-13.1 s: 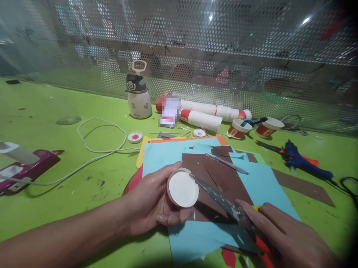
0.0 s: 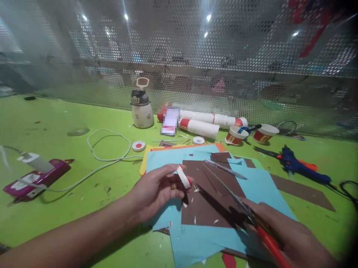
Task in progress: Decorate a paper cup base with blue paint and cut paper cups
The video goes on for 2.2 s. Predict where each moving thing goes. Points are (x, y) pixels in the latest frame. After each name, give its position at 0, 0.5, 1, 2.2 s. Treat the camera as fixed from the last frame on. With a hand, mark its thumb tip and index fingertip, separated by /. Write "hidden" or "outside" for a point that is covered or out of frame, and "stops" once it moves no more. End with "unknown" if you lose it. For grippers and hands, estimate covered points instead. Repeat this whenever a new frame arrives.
red-handled scissors: (248, 212) (244, 212) (234, 207) (235, 208)
left hand: (178, 167)/(186, 168) (177, 166)/(182, 162) (176, 164)/(186, 157) (192, 180)/(190, 166)
right hand: (247, 236)/(234, 202) (244, 233)/(236, 203) (237, 222)/(226, 200) (231, 222)/(223, 204)

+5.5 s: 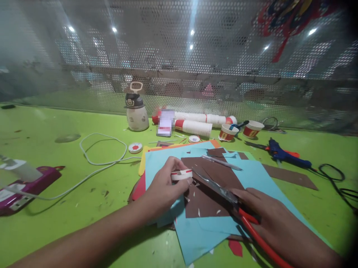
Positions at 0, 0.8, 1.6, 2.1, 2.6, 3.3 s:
red-handled scissors: hidden (237, 198) (235, 199) (234, 199) (237, 198) (232, 209)
left hand: (195, 178)/(186, 174) (190, 188)/(187, 174) (192, 178)/(189, 170) (191, 181)/(189, 169) (194, 181)/(190, 178) (185, 191)/(188, 183)

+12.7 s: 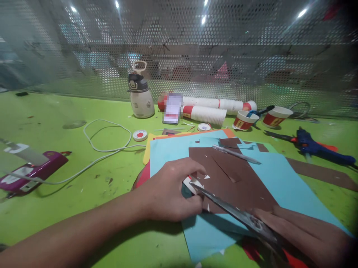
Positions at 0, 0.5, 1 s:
left hand: (199, 197)/(209, 180) (202, 199)/(207, 181) (198, 202)/(200, 179)

